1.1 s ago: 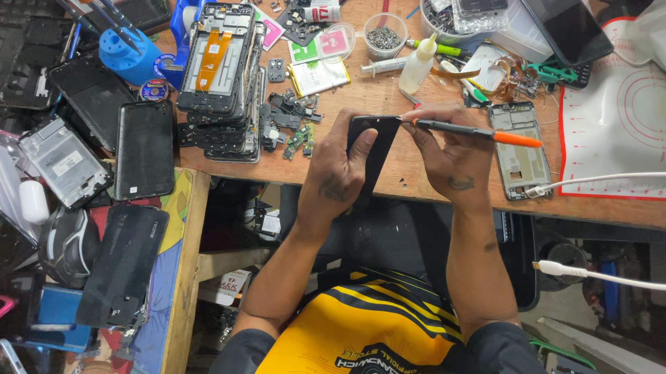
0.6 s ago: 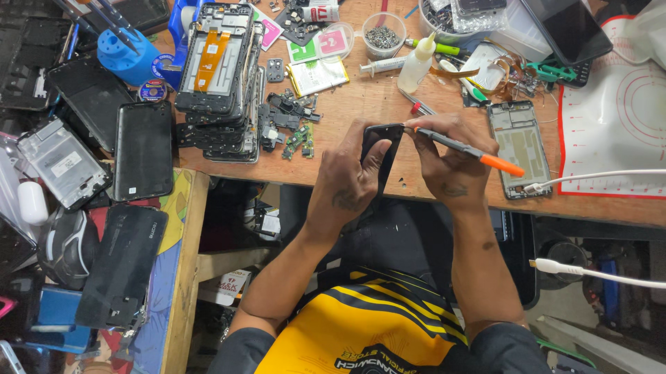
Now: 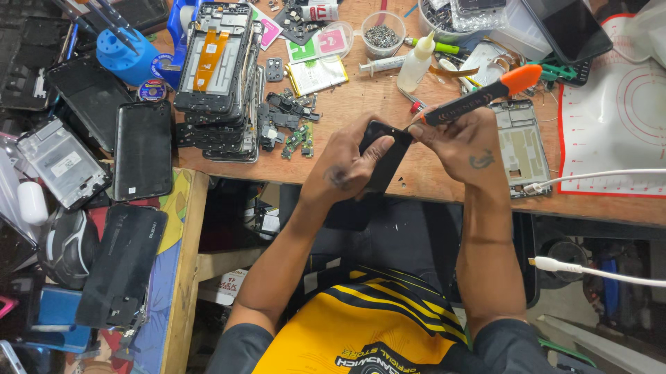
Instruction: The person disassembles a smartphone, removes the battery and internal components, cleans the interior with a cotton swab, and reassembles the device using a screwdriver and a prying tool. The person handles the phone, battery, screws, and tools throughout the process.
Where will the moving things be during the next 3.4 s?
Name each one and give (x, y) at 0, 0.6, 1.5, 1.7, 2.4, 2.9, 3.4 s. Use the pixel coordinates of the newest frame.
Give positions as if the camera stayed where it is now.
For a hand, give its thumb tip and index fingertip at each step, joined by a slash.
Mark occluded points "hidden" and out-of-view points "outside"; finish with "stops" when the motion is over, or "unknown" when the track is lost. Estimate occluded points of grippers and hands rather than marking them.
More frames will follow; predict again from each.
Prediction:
orange and gray utility knife: (473, 100) (460, 112) (457, 105) (452, 105) (453, 110) (452, 110) (441, 114)
left hand: (392, 136)/(385, 129) (384, 129)/(377, 132) (371, 117)/(368, 117) (370, 115)/(367, 114) (369, 116)/(365, 111) (371, 118)/(364, 112) (365, 121)/(353, 103)
right hand: (411, 130)/(418, 123) (405, 130)/(413, 119) (408, 135)/(455, 87) (406, 134)/(439, 101) (405, 137)/(451, 96) (408, 140)/(464, 96) (419, 148)/(478, 94)

